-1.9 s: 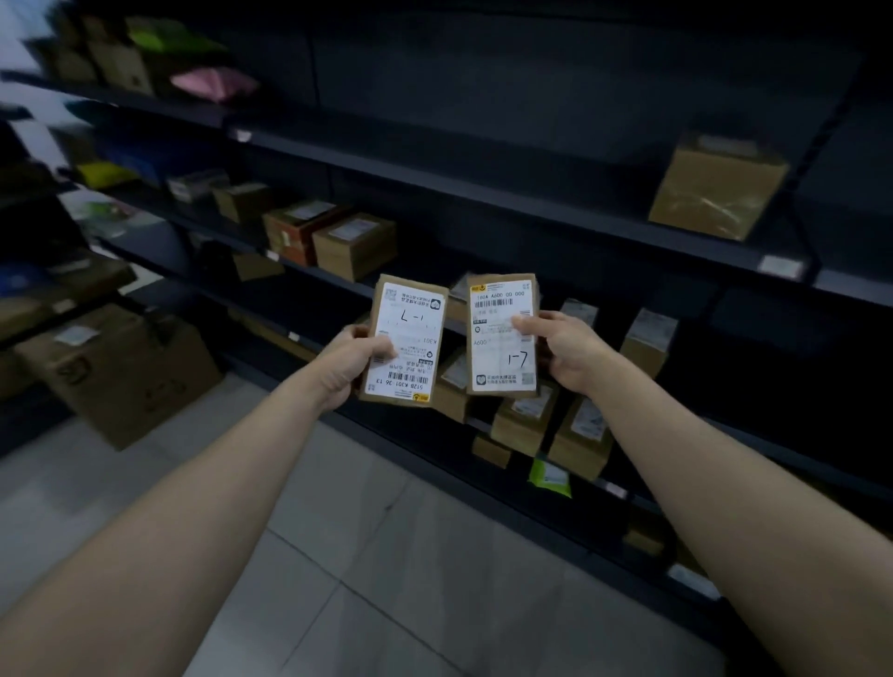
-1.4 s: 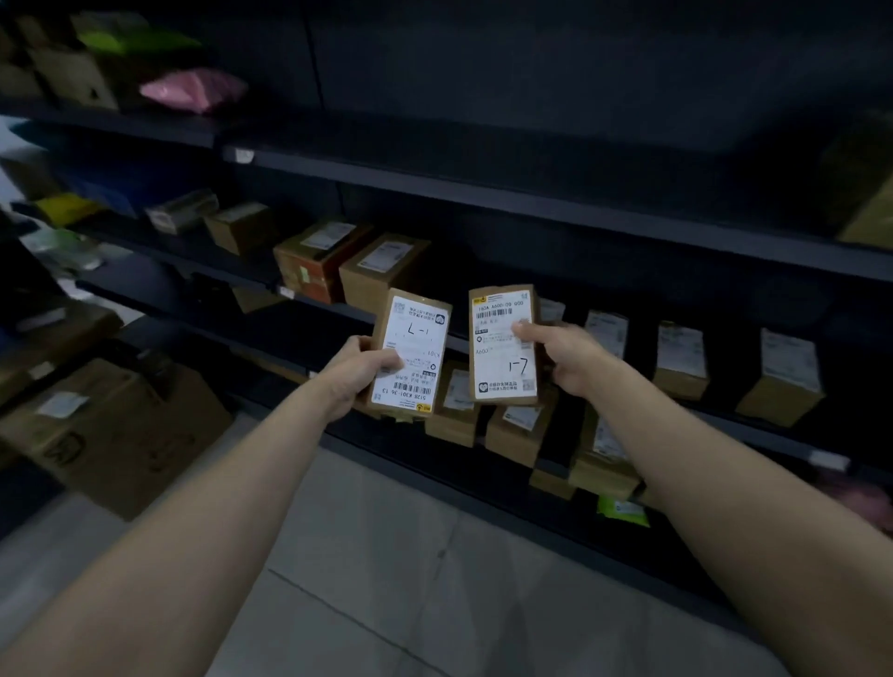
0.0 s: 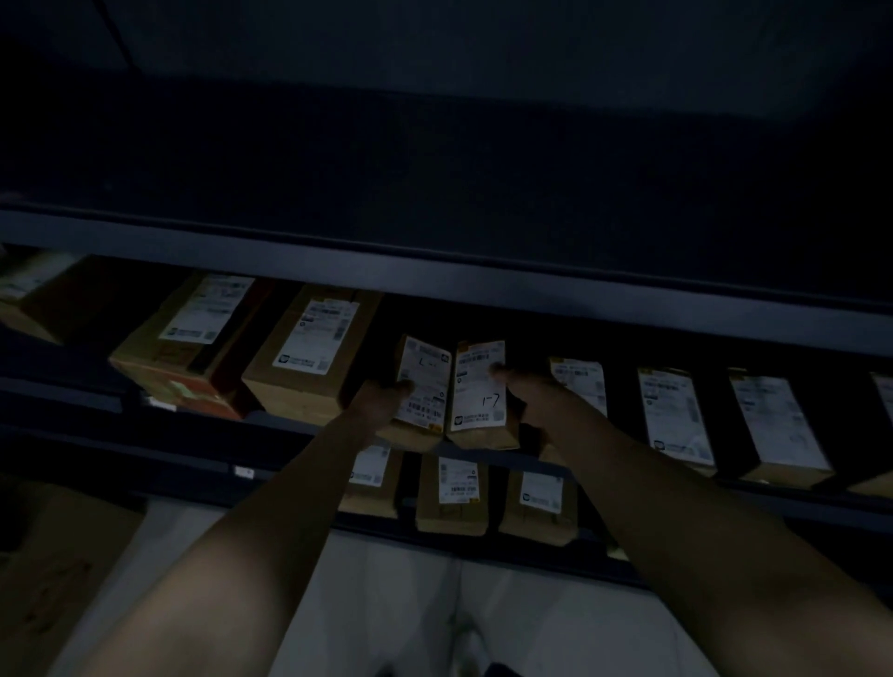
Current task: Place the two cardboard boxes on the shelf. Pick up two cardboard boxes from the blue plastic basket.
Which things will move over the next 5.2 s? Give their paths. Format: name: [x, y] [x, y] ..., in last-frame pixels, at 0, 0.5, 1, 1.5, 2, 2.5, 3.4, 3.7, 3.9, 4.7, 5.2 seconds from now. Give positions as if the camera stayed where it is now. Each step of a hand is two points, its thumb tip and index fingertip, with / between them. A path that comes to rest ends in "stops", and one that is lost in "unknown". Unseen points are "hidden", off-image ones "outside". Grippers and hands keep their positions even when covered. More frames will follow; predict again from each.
left hand: [414, 385]/[408, 390] [438, 377]/[436, 347] [771, 585]/[831, 529] unknown
right hand: [485, 369]/[493, 379] [510, 378]/[521, 374] [844, 651]/outside unknown

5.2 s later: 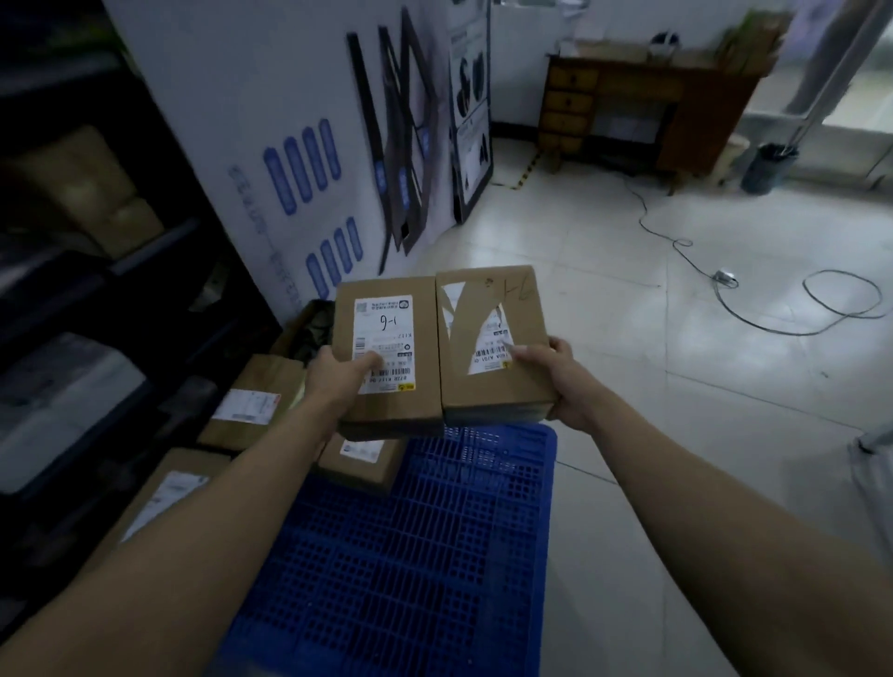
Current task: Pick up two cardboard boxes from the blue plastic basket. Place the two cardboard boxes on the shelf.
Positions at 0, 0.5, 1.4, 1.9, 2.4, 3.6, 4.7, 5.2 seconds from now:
cardboard box with upside-down 1-6 label: [386, 355] outside hidden hidden hidden hidden hidden hidden
cardboard box with torn label: [494, 343] [98, 358] hidden hidden hidden hidden hidden hidden
left hand: [380, 360]/[351, 352] outside unknown
right hand: [509, 349]/[532, 343] [100, 396]/[140, 360] unknown

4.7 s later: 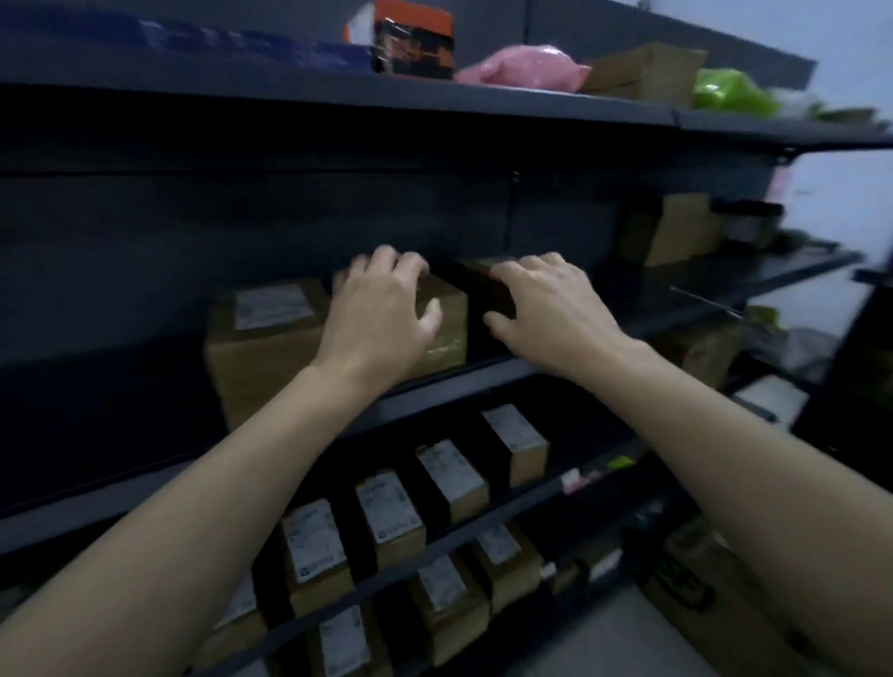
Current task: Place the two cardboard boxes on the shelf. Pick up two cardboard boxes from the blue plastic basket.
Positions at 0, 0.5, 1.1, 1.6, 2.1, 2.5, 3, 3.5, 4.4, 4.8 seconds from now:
left hand: [438, 295]/[425, 264] outside unknown
right hand: [487, 308]/[494, 271] outside unknown

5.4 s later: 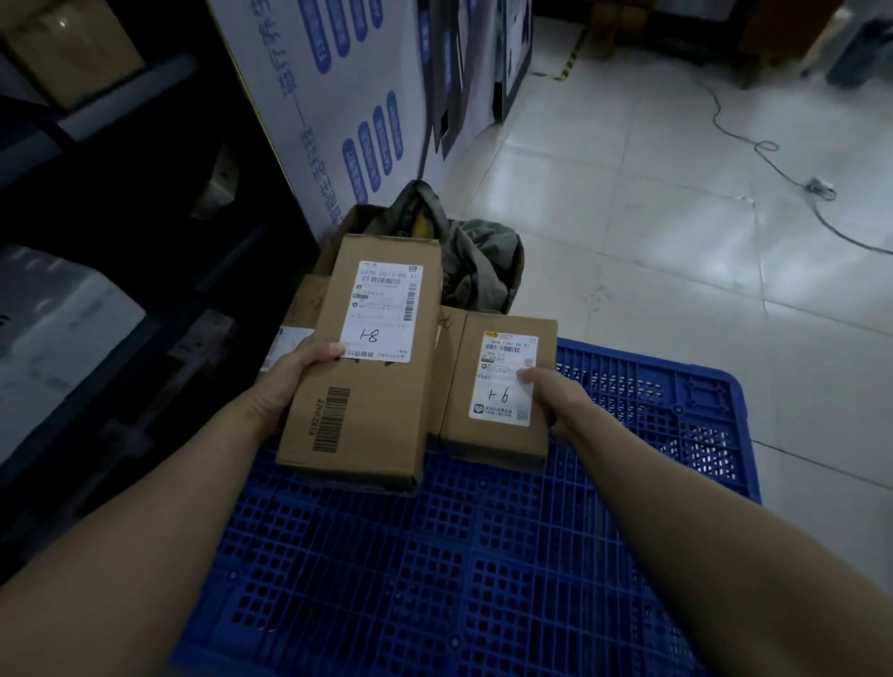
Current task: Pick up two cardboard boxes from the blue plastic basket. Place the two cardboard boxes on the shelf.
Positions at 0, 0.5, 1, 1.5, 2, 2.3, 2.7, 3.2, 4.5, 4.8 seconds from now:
long cardboard box marked 1-8: [363, 363] [365, 363] [365, 374] outside hidden hidden hidden hidden hidden hidden
cardboard box with upright 1-6 label: [500, 389] [499, 389] [520, 349] [329, 11] hidden hidden hidden hidden hidden hidden
left hand: [350, 350]/[364, 343] [349, 349]/[365, 345] [348, 351]/[362, 344] outside unknown
right hand: [515, 382]/[520, 386] [510, 377]/[517, 380] [526, 323]/[579, 326] outside unknown

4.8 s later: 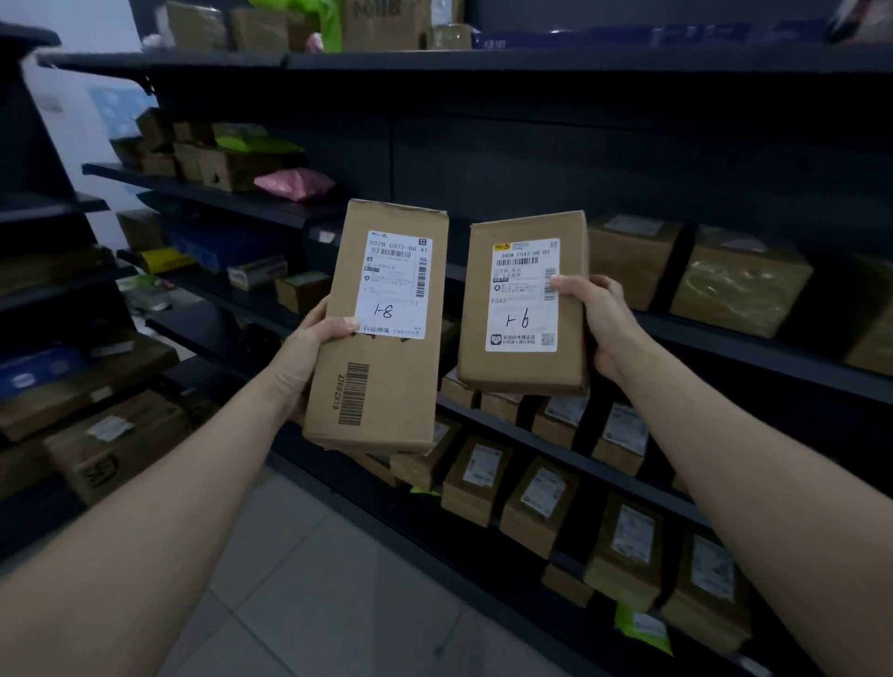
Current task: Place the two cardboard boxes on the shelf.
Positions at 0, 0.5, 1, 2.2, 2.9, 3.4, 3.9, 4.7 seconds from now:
long cardboard box marked 1-8: [378, 327] [366, 290] [329, 281] [278, 383] [323, 419] [373, 426] [359, 401] [283, 308]
cardboard box with upright 1-6 label: [525, 303] [490, 259] [456, 244] [360, 321] [388, 342] [393, 331] [398, 319] [397, 191]
left hand: [356, 326]/[359, 303] [345, 296]/[347, 278] [320, 284]/[327, 273] [279, 380]/[284, 377] [330, 414]/[340, 416] [380, 415]/[384, 420] [359, 401]/[364, 399] [371, 185]/[393, 184]
right hand: [546, 282]/[581, 277] [506, 238]/[533, 243] [473, 229]/[492, 236] [373, 309]/[380, 312] [404, 338]/[397, 338] unknown

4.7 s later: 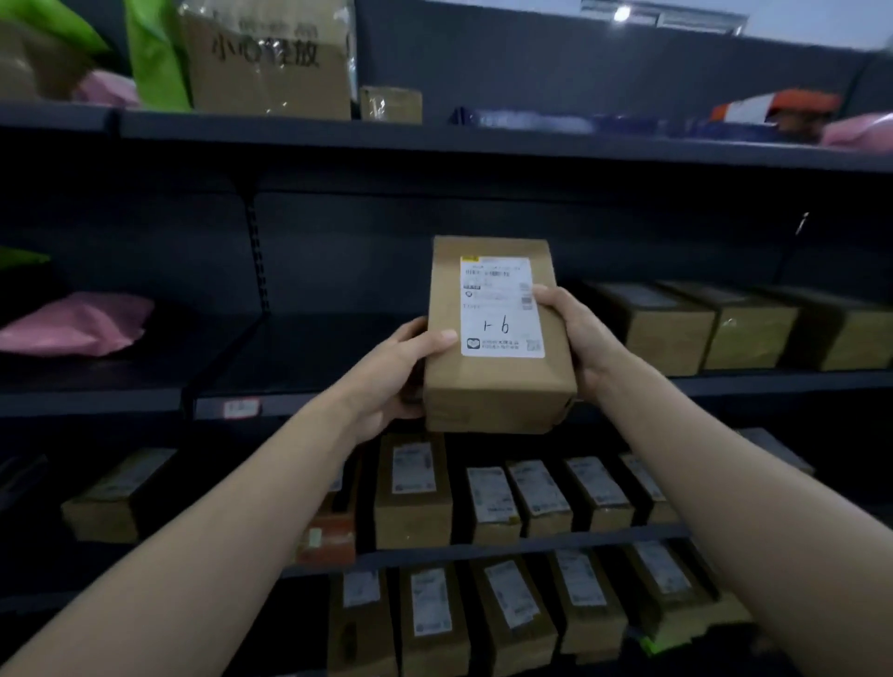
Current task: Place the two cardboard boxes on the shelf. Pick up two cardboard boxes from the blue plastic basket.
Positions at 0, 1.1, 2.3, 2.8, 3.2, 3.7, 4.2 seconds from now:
cardboard box with upright 1-6 label: [498, 332] [571, 330] hidden hidden hidden hidden hidden
left hand: [455, 334]/[449, 318] [641, 271]/[638, 241] unknown
right hand: [528, 292]/[507, 312] [651, 268]/[649, 258] unknown

